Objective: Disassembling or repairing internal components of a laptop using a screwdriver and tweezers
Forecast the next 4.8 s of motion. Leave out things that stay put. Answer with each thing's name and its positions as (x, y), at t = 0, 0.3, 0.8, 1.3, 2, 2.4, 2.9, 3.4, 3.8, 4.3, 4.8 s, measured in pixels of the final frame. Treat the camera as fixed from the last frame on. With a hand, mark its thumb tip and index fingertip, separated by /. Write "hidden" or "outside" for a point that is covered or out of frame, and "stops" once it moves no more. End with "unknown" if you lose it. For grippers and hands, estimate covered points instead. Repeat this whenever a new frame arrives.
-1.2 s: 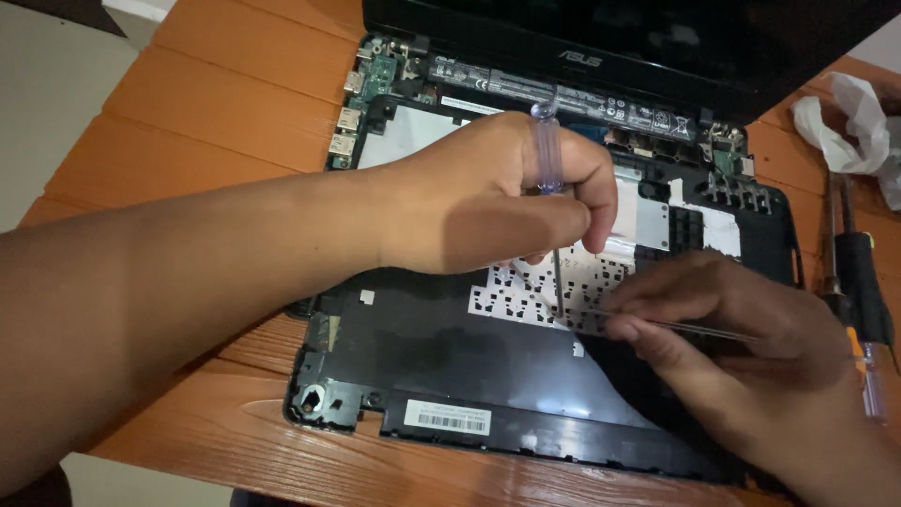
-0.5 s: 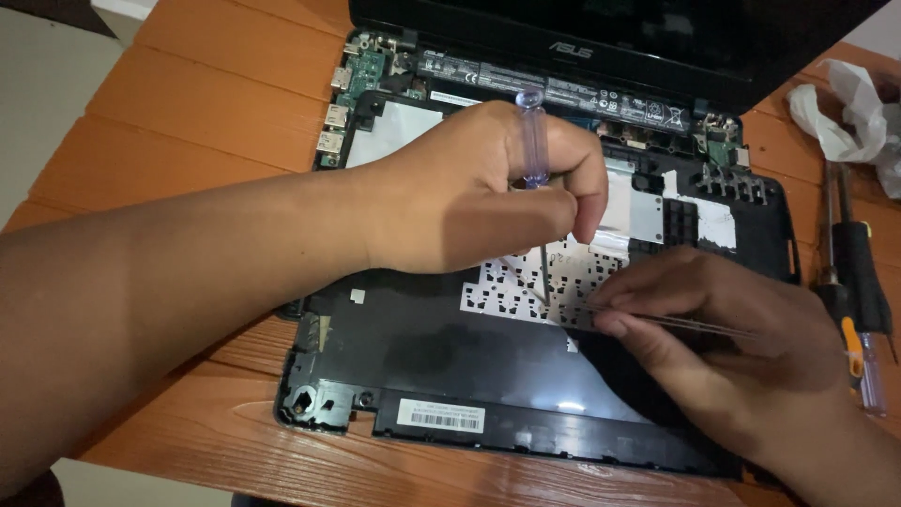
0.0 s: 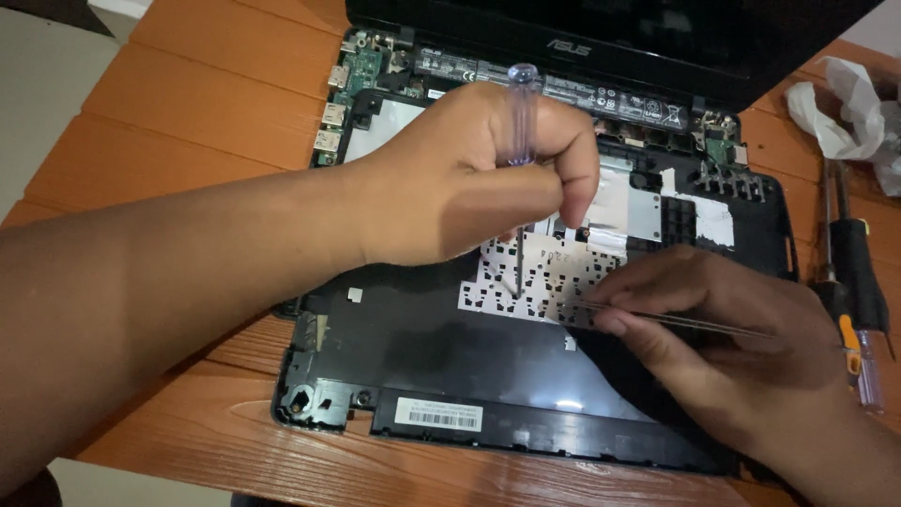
screwdriver with clear purple handle: (521, 165) (529, 174) (530, 180) (527, 169) (522, 160) (528, 168) (524, 170) (519, 171) (522, 147) (548, 195) (550, 193)
thin metal tweezers: (673, 320) (672, 322) (671, 324) (672, 324) (672, 323) (674, 325) (675, 325) (665, 315) (676, 318) (675, 318) (671, 338)
left hand: (544, 195)/(572, 226) (554, 194)/(579, 228) (549, 206)/(574, 237) (555, 193)/(578, 225) (547, 191)/(577, 216) (553, 196)/(577, 226) (541, 198)/(564, 229) (537, 199)/(554, 231) (560, 175)/(580, 203) (597, 204)/(611, 237) (602, 197)/(621, 229)

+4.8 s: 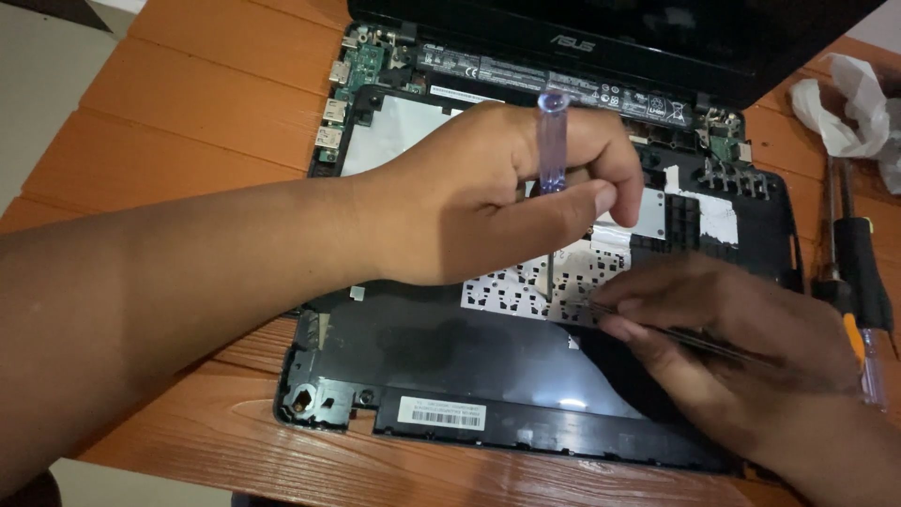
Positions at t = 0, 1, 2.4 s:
thin metal tweezers: (673, 334) (688, 297) (691, 315)
right hand: (613, 331)/(616, 325) (625, 308)/(634, 304) (621, 309)/(632, 306)

